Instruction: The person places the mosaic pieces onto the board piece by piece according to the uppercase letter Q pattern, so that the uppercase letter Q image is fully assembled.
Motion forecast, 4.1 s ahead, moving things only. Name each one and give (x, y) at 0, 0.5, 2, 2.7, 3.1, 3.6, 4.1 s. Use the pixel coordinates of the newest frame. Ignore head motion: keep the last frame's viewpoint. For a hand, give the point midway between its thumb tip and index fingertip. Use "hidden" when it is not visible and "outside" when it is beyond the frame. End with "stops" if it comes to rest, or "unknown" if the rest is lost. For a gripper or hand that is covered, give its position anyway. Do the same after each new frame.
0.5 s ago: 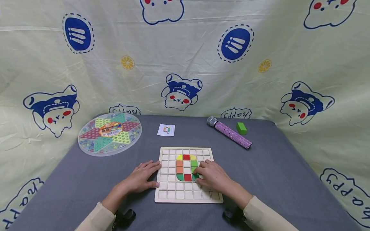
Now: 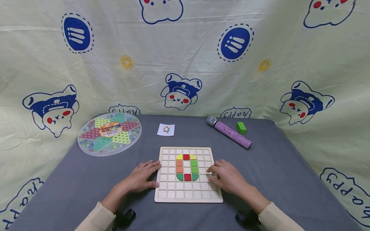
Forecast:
blue mosaic piece: hidden hidden (230, 187) (210, 183) (199, 184) (196, 185) (196, 186)
right hand: (214, 175) (228, 181) (235, 185) (215, 182) (204, 183) (201, 184) (201, 183)

